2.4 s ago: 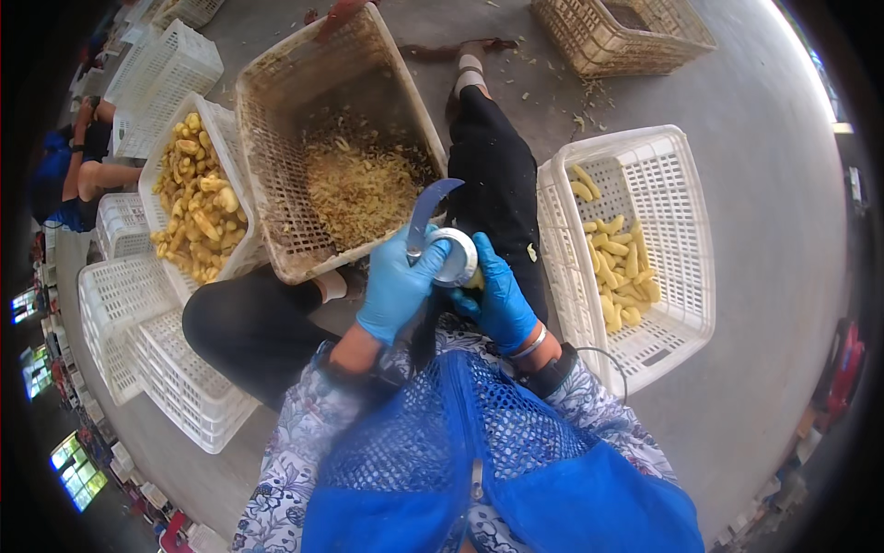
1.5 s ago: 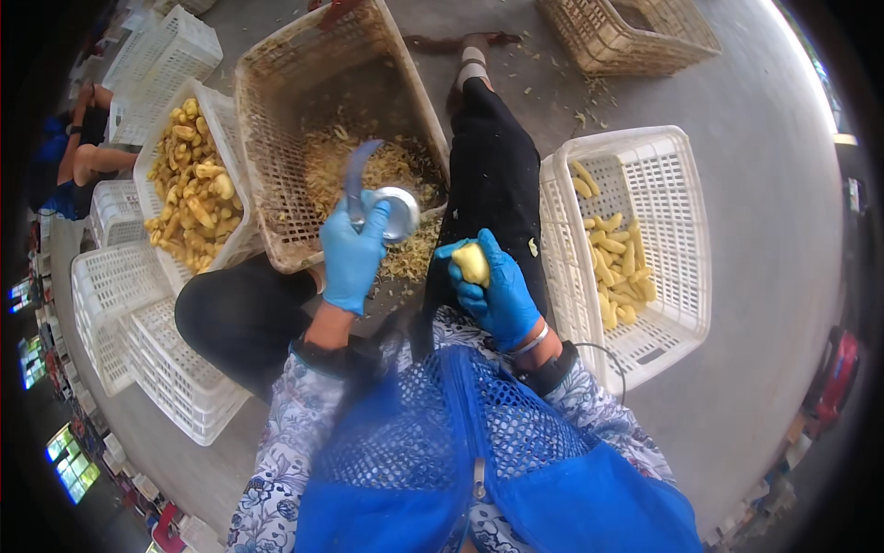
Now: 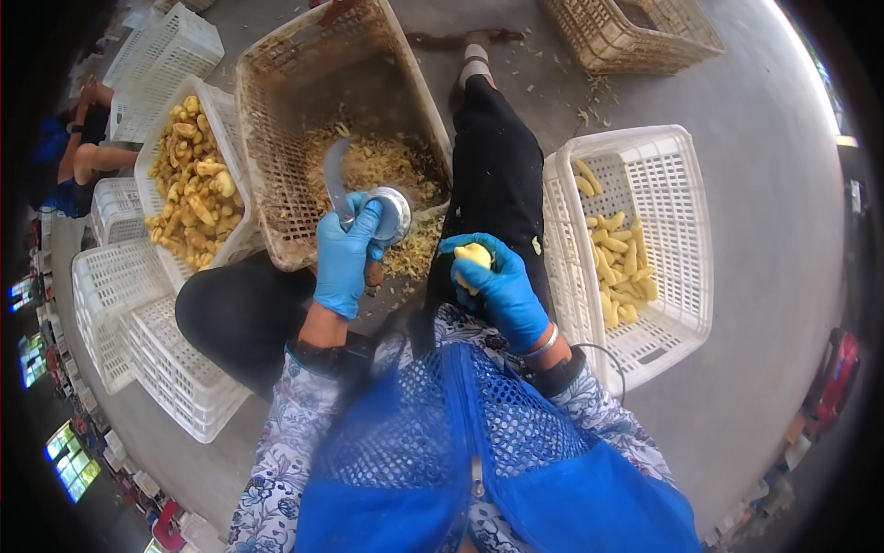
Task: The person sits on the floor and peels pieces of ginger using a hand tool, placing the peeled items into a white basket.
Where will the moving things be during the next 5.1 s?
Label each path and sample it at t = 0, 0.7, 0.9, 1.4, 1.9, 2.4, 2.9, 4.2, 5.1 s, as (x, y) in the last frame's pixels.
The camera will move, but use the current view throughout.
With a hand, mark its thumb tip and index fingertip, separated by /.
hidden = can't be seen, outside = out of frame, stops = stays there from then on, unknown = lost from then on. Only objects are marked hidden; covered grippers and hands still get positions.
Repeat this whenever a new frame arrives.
curved knife with round metal peeler: (367, 212) (415, 243) (434, 257) (446, 264) (341, 226) (433, 261) (355, 226) (336, 211) (401, 227)
plump peeled ginger piece: (471, 263) (464, 259) (468, 259) (470, 261) (478, 257) (464, 257) (490, 265) (483, 278) (464, 288)
left hand: (376, 202)/(380, 202) (418, 246)/(402, 224) (418, 256)/(413, 222) (414, 248)/(425, 215) (346, 230)/(333, 204) (406, 257)/(412, 214) (356, 229)/(352, 205) (341, 221)/(327, 196) (406, 229)/(406, 221)
right hand: (465, 253)/(447, 249) (447, 277)/(448, 241) (446, 273)/(453, 245) (445, 274)/(457, 252) (451, 273)/(458, 240) (446, 278)/(449, 249) (459, 285)/(471, 235) (476, 300)/(464, 253) (445, 313)/(447, 275)

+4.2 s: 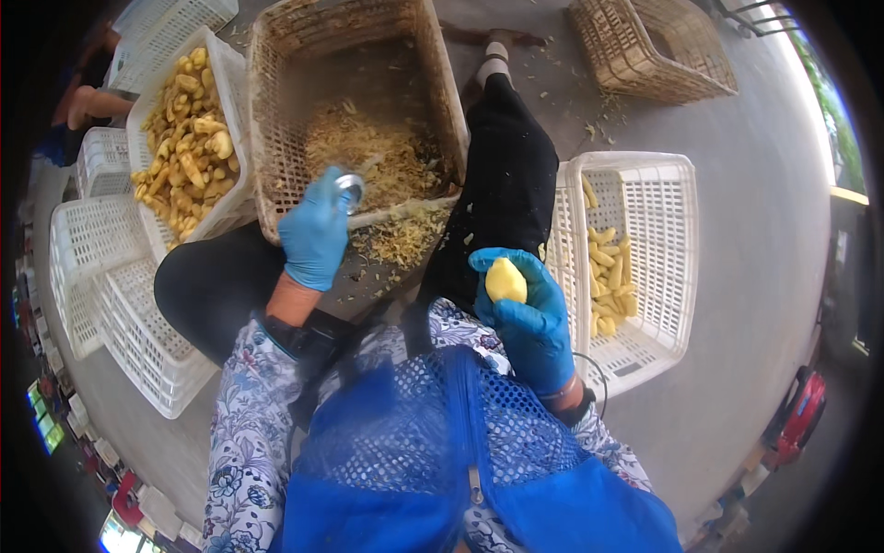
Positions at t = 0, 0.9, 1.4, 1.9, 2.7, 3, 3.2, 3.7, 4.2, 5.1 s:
curved knife with round metal peeler: (347, 189) (417, 217) (372, 196) (382, 189) (379, 187) (384, 186) (393, 181) (388, 184) (515, 175) (209, 222)
plump peeled ginger piece: (506, 282) (474, 288) (592, 242) hidden hidden hidden hidden hidden hidden hidden
short oval ginger piece: hidden hidden (554, 185) (554, 185) (579, 192) (584, 194) (589, 197) (608, 205) (649, 227) (350, 191)
long slender ginger piece: (590, 192) (590, 192) (590, 192) (590, 192) (590, 192) (590, 192) (589, 190) (620, 203) (660, 199) (230, 238)
curved ginger piece: (585, 199) (585, 199) (585, 199) (585, 199) (585, 199) (585, 199) (583, 193) (612, 203) (663, 223) (354, 163)
left hand: (349, 201)/(340, 172) (423, 219)/(422, 211) (379, 191)/(379, 193) (393, 183)/(385, 189) (388, 193)/(386, 196) (395, 185)/(388, 192) (407, 183)/(398, 187) (399, 183)/(387, 188) (538, 177)/(534, 186) (207, 209)/(241, 201)
right hand: (500, 304)/(486, 254) (453, 311)/(459, 272) (587, 242)/(589, 230) (546, 238)/(540, 231) (562, 208)/(571, 192) (579, 207)/(580, 200) (575, 209)/(582, 198) (590, 215)/(593, 216) (595, 253)/(577, 222) (351, 181)/(350, 177)

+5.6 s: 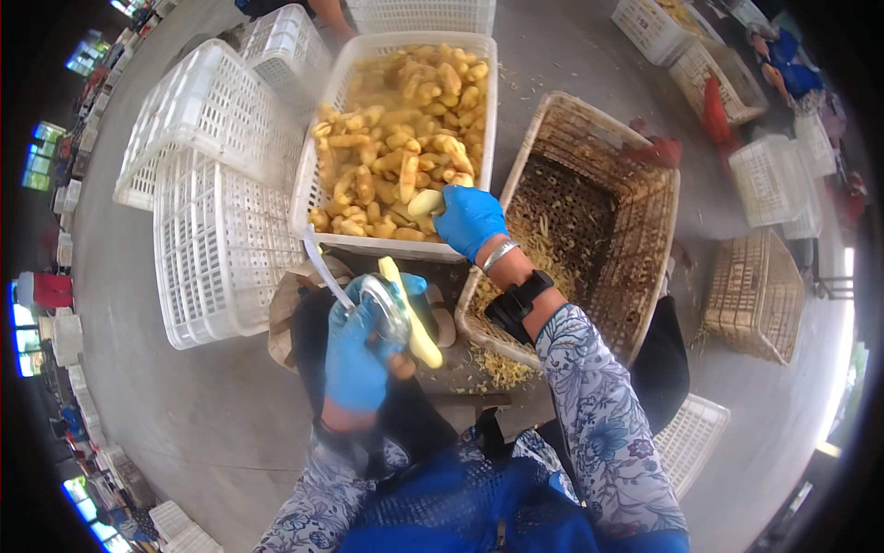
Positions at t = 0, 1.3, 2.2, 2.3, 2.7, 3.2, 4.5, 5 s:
curved knife with round metal peeler: (367, 307) (434, 320) (394, 195) (443, 241) (567, 381) (539, 339) (553, 361) (564, 360)
short oval ginger piece: (424, 203) (597, 367) (572, 382) (576, 392) (584, 432) (571, 394) (580, 384) (585, 388)
long slender ginger piece: (410, 314) (477, 361) (424, 228) (427, 231) (442, 248) stops
curved ginger piece: (460, 182) (420, 210) stops
left hand: (363, 298)/(399, 289) (447, 312)/(469, 310) (405, 195)/(404, 204) (451, 239)/(448, 241) (578, 387)/(573, 375) (555, 349)/(543, 338) (564, 360)/(558, 359) (574, 361)/(566, 353)
right hand: (441, 213)/(444, 206) (634, 328)/(575, 310) (587, 375)/(560, 343) (586, 396)/(564, 348) (584, 432)/(573, 375) (566, 402)/(558, 383) (575, 394)/(571, 374) (575, 392)/(582, 376)

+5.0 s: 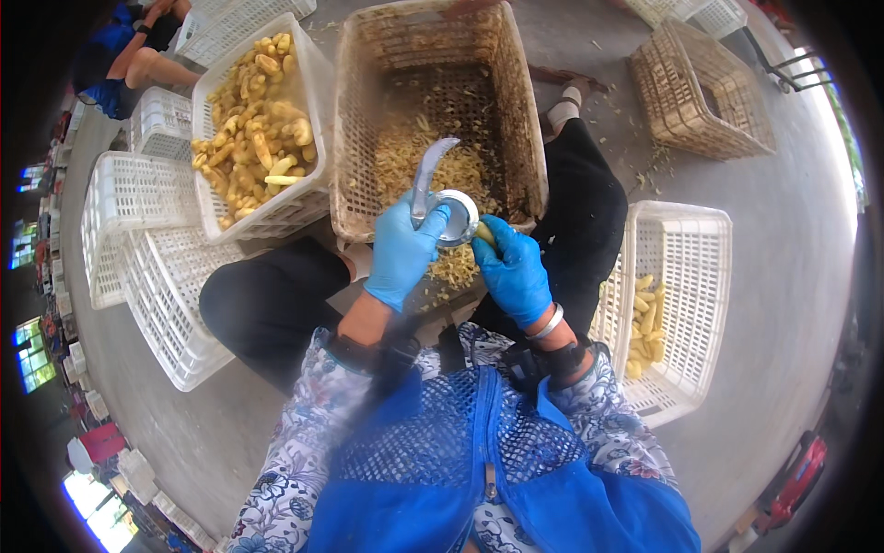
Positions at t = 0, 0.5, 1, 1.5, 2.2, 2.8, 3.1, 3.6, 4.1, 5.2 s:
curved knife with round metal peeler: (438, 213) (427, 226) (465, 223) (410, 199) (466, 208) (369, 208) (367, 226) (339, 210) (252, 174) (203, 165)
short oval ginger piece: (485, 234) (496, 230) (502, 222) (537, 207) (506, 238) (648, 250) (648, 256) (671, 292) hidden hidden
left hand: (443, 208)/(441, 207) (426, 225)/(412, 215) (440, 222)/(438, 205) (418, 205)/(409, 192) (471, 204)/(461, 203) (379, 201)/(377, 203) (374, 221)/(376, 224) (344, 209)/(348, 209) (254, 168)/(259, 173) (202, 163)/(211, 170)
right hand: (474, 242)/(477, 224) (493, 235)/(488, 223) (497, 227)/(488, 217) (542, 216)/(531, 200) (499, 242)/(491, 229) (645, 268)/(636, 249) (638, 270)/(637, 258) (678, 304)/(683, 296) (572, 200)/(556, 173) (327, 182)/(316, 178)

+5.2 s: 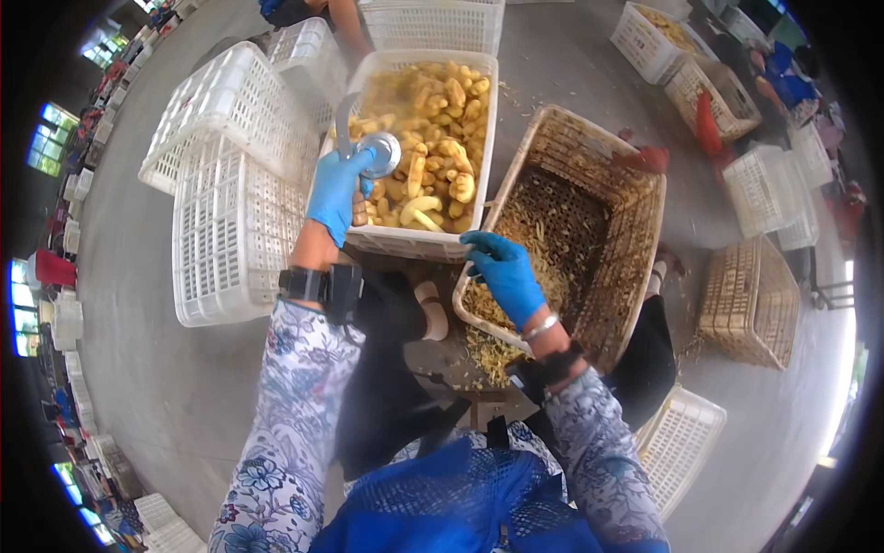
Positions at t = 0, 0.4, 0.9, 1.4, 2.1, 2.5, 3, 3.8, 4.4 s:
curved knife with round metal peeler: (367, 152) (349, 151) (346, 159) (488, 269) (557, 359) (587, 328) (535, 302) (570, 351) (588, 383)
long slender ginger piece: (427, 221) (426, 217) (436, 211) (562, 307) (626, 368) (606, 401) (616, 396) (613, 397) (609, 399)
left hand: (369, 150)/(370, 162) (354, 146)/(357, 155) (349, 154)/(356, 162) (493, 260)/(504, 275) (568, 348)/(566, 343) (601, 331)/(593, 314) (547, 302)/(540, 297) (583, 352)/(577, 346) (600, 384)/(595, 372)
right hand: (473, 254)/(463, 242) (425, 225)/(434, 216) (481, 203)/(467, 202) (575, 318)/(567, 294) (623, 360)/(611, 334) (609, 364)/(585, 351) (623, 372)/(586, 347) (611, 368)/(596, 374) (610, 366)/(593, 359)

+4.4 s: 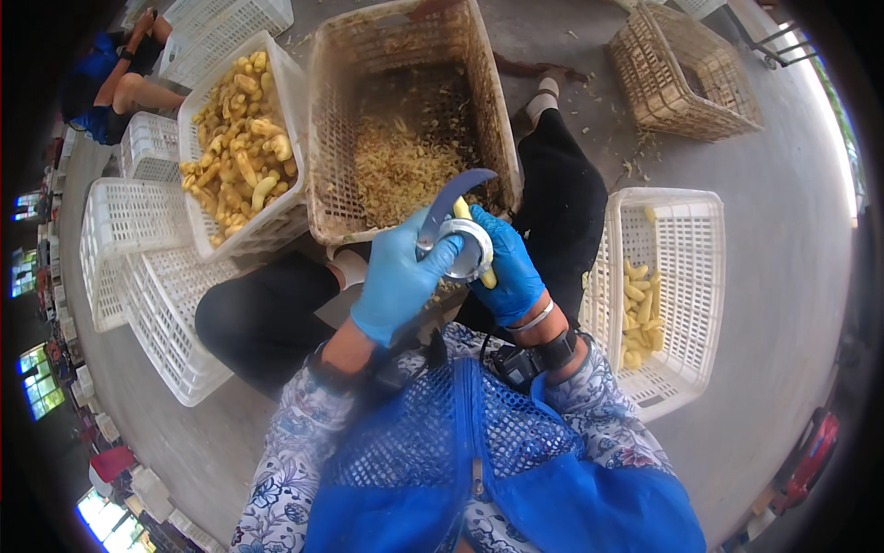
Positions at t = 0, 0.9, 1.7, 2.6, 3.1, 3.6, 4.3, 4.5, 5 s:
curved knife with round metal peeler: (447, 241) (239, 203) (271, 190) (296, 183) (424, 263) (432, 214) (415, 249) (409, 242) (448, 234)
long slender ginger piece: (477, 245) (645, 284) hidden hidden hidden hidden hidden hidden hidden
curved ginger piece: (262, 191) (262, 191) (274, 176) (287, 163) (471, 234) (497, 260) (492, 239) stops
left hand: (458, 234)/(453, 224) (240, 198)/(242, 201) (277, 186)/(279, 187) (297, 184)/(304, 163) (430, 266)/(440, 251) (440, 212)/(434, 207) (426, 241)/(431, 248) (416, 237)/(420, 243) (429, 240)/(425, 222)
right hand: (476, 207)/(449, 211) (676, 295)/(666, 285) (596, 214)/(575, 190) (466, 204)/(443, 199) (479, 212)/(454, 221) (502, 250)/(485, 235) (504, 220)/(488, 222) stops

